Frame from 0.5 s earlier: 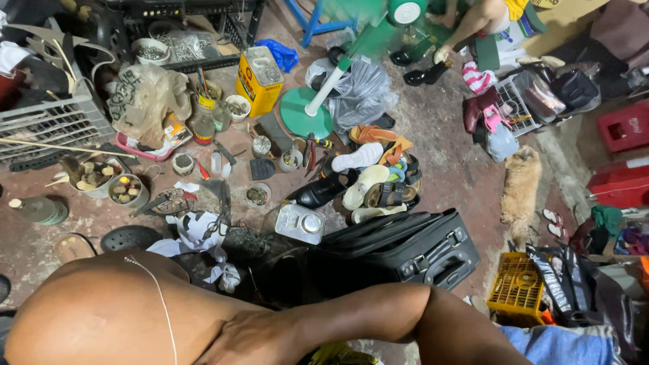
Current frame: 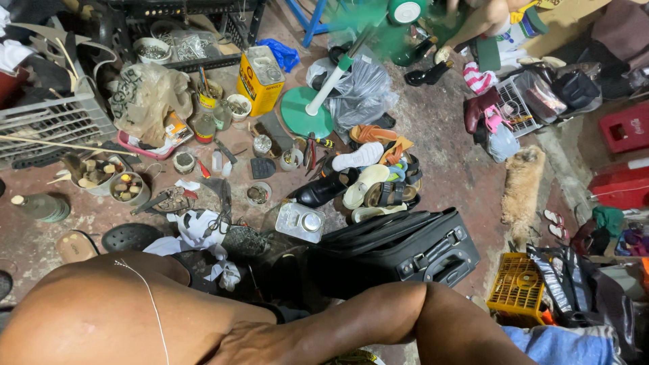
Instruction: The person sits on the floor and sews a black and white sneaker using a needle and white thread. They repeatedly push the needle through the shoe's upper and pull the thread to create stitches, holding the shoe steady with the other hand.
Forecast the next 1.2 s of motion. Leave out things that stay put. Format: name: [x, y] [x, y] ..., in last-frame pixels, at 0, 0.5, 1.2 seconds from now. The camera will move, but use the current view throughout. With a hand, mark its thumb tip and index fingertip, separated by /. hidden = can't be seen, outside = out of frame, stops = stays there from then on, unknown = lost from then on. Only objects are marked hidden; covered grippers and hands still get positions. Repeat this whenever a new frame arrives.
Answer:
white thread: [153, 302] [153, 319] [174, 325]
right hand: outside outside outside/[239, 353]

